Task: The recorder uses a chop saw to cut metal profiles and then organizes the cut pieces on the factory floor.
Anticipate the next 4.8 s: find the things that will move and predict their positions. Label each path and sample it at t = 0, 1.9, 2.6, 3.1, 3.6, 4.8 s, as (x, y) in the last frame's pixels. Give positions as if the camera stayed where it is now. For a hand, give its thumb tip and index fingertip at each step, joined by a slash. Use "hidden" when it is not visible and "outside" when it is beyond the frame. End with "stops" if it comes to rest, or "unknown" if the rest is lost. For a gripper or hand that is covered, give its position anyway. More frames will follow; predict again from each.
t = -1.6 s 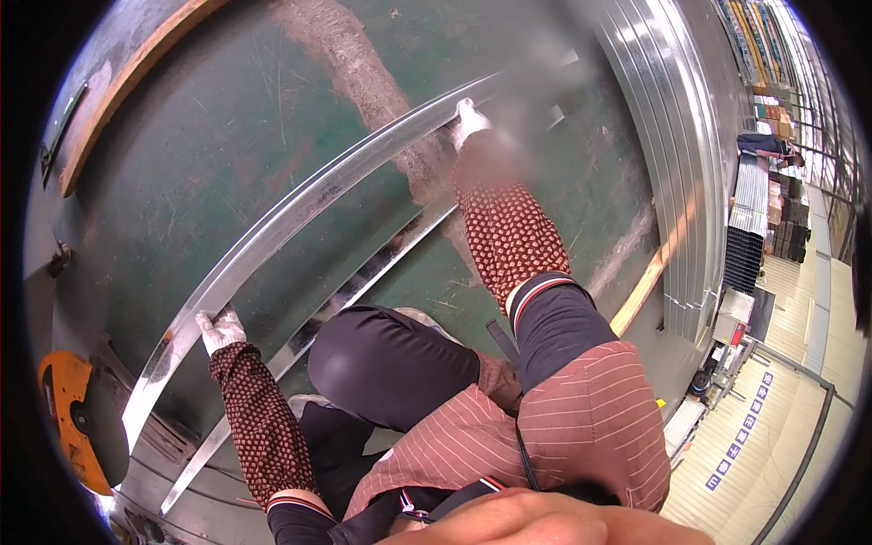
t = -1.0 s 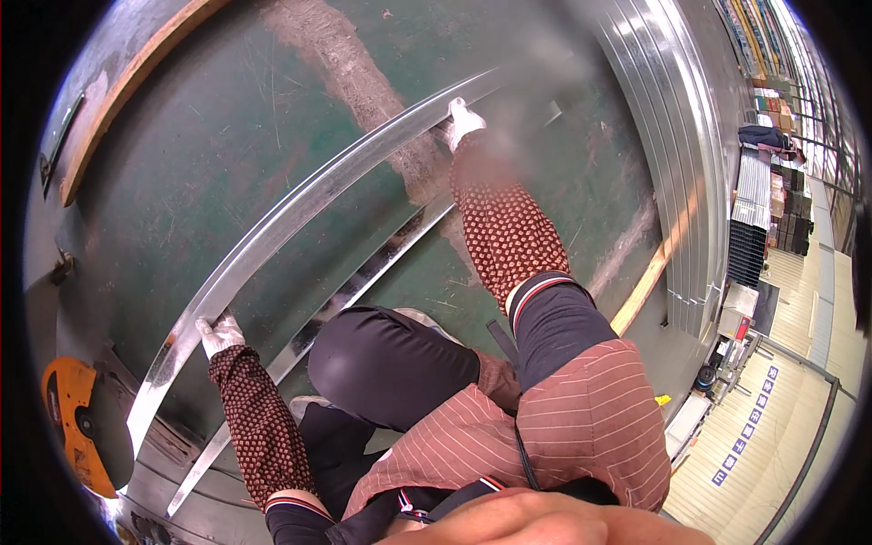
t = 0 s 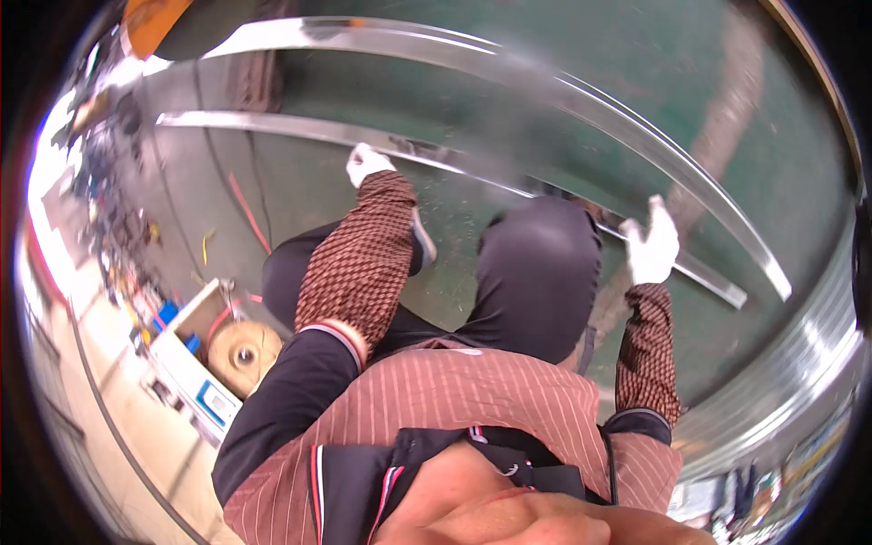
long silver metal channel: (497, 61) (497, 61) (423, 45) (424, 38) (574, 92) (604, 110)
long silver metal channel: (443, 158) (492, 125) (418, 116) (418, 116) (418, 116) (583, 112)
left hand: (359, 145)/(364, 145) (450, 102)/(463, 115) (358, 35)/(362, 44) (364, 28)/(368, 33) (388, 84)/(384, 61) (379, 55)/(409, 29)
right hand: (633, 224)/(659, 199) (656, 250)/(676, 223) (564, 117)/(581, 59) (572, 109)/(580, 70) (574, 165)/(598, 129) (693, 189)/(702, 169)

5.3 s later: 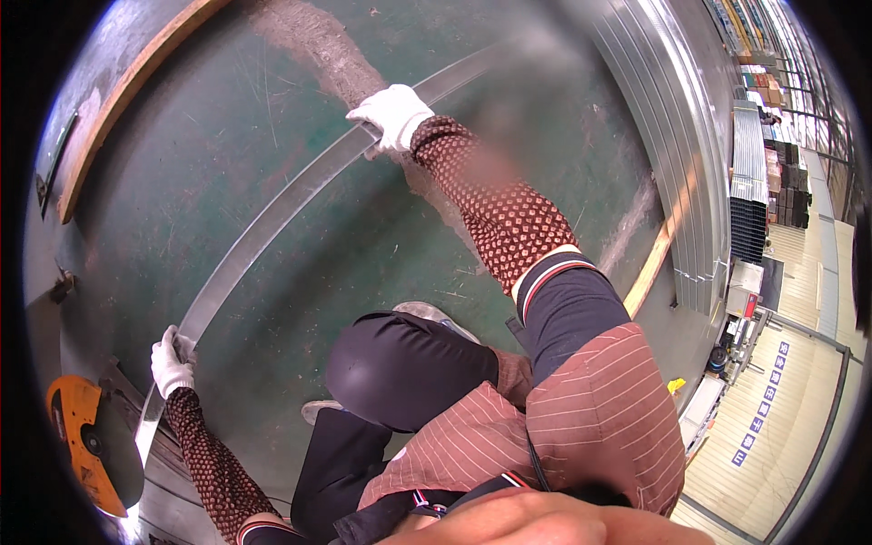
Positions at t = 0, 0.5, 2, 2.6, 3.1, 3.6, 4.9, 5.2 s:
long silver metal channel: (283, 208) (285, 211) (284, 219) (280, 223) (286, 219) (230, 266) (247, 257) (218, 301)
long silver metal channel: (283, 211) (286, 215) (289, 221) (285, 224) (292, 221) (241, 257) (256, 249) (223, 292)
left hand: (187, 361)/(170, 330) (181, 332)/(174, 336) (214, 348)/(185, 311) (210, 344)/(188, 316) (214, 341)/(191, 312) (207, 303)/(201, 298) (193, 322)/(189, 316) (198, 317)/(198, 313)
right hand: (372, 152)/(355, 116) (374, 157)/(357, 119) (380, 156)/(365, 125) (380, 153)/(364, 124) (387, 157)/(372, 128) (372, 161)/(331, 118) (405, 119)/(400, 114) (397, 150)/(347, 116)

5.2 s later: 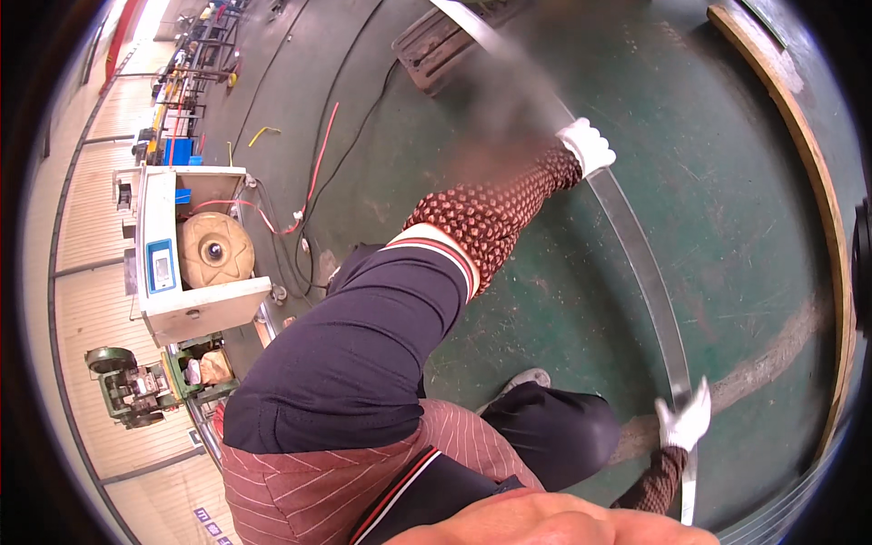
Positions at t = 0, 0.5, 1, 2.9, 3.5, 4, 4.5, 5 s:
long silver metal channel: (613, 204) (618, 229) (601, 231) (634, 269) (623, 208) (619, 197) (635, 201) (636, 201)
long silver metal channel: (613, 204) (618, 230) (602, 231) (636, 270) (622, 207) (618, 197) (634, 200) (635, 200)
left hand: (597, 163)/(598, 161) (617, 208)/(617, 206) (647, 339)/(646, 338) (590, 181)/(596, 163) (660, 292)/(663, 291) (596, 145)/(605, 143) (621, 168)/(627, 168) (624, 171)/(629, 171)
right hand: (664, 406)/(707, 377) (664, 365)/(681, 351) (651, 427)/(695, 401) (658, 327)/(668, 322) (674, 412)/(705, 398) (652, 312)/(677, 297) (671, 332)/(695, 321) (670, 332)/(696, 320)

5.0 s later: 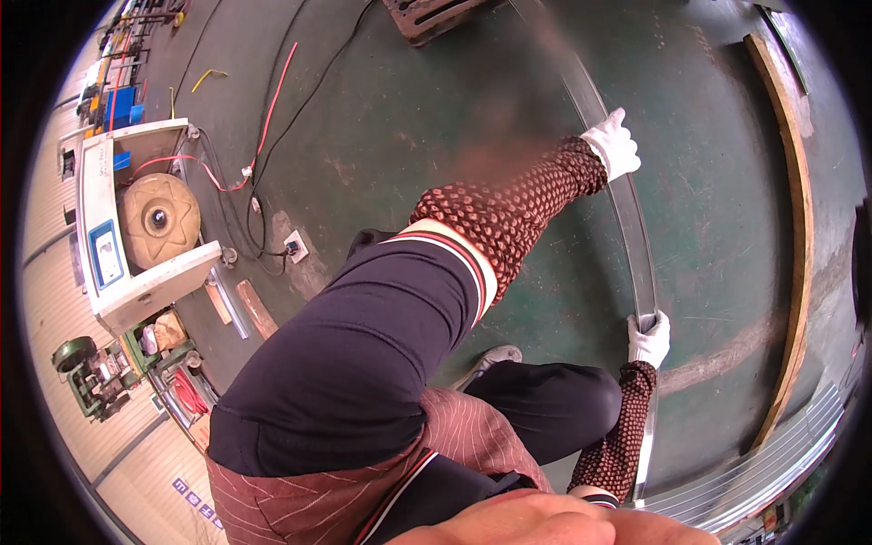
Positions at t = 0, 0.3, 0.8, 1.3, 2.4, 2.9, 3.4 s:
long silver metal channel: (624, 195) (625, 196) (633, 206) (602, 130) (590, 178) stops
long silver metal channel: (624, 195) (625, 195) (632, 206) (601, 129) (599, 158) hidden hidden
left hand: (619, 164)/(623, 163) (619, 169)/(622, 167) (624, 174)/(623, 172) (623, 184)/(622, 183) (493, 247)/(511, 195) (411, 301)/(413, 281) (412, 241)/(423, 232)
right hand: (632, 318)/(658, 311) (631, 321)/(657, 315) (634, 326)/(659, 320) (634, 332)/(657, 327) (642, 329)/(684, 291) unknown

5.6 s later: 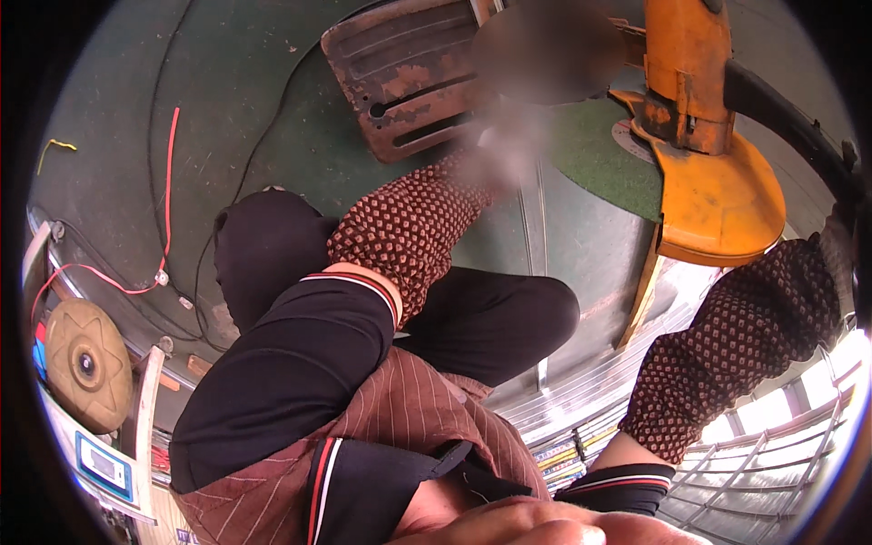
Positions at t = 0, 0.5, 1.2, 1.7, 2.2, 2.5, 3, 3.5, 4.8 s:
long silver metal channel: (533, 211) (533, 211) (530, 184) (544, 216) (544, 206) (544, 203) (543, 200) (545, 206) (565, 259)
orange chop saw: hidden hidden (645, 102) (633, 132) (652, 135) (657, 134) (655, 130) (647, 133) (664, 157)
left hand: (528, 130)/(521, 127) (534, 138)/(524, 135) (532, 144)/(526, 133) (592, 140)/(599, 116) (572, 141)/(580, 124) (556, 146)/(561, 133) (532, 150)/(534, 141) (571, 158)/(579, 138) (519, 200)/(513, 189)

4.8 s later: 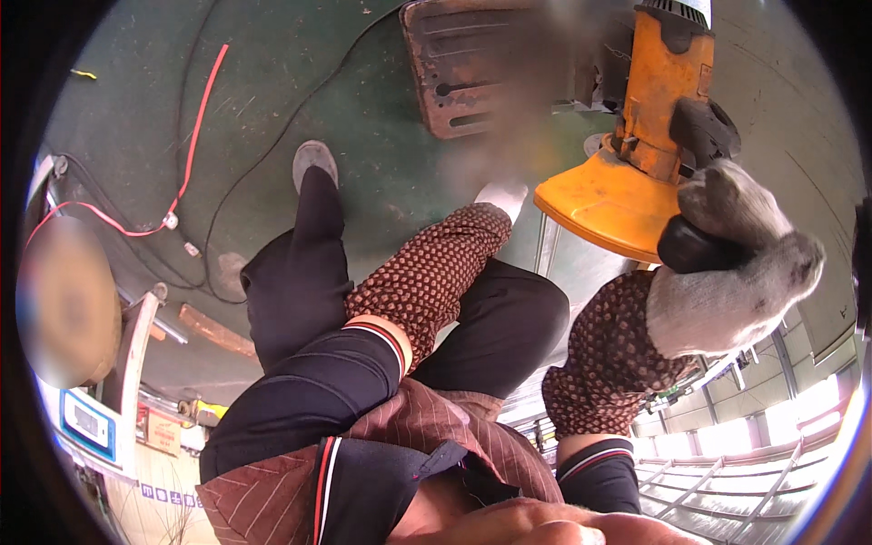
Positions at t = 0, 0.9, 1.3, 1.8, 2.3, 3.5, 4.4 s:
long silver metal channel: (548, 243) outside outside outside outside outside outside
orange chop saw: (640, 163) (619, 134) (622, 138) (627, 173) (638, 239) (591, 297) (591, 297)
left hand: (513, 186)/(508, 176) (186, 269)/(196, 234) (115, 89)/(149, 70) unknown
right hand: (819, 272)/(731, 165) (665, 120)/(615, 132) (671, 139)/(619, 148) (690, 163)/(638, 158) (782, 244)/(753, 267) (484, 162)/(499, 166) (482, 153)/(498, 158)

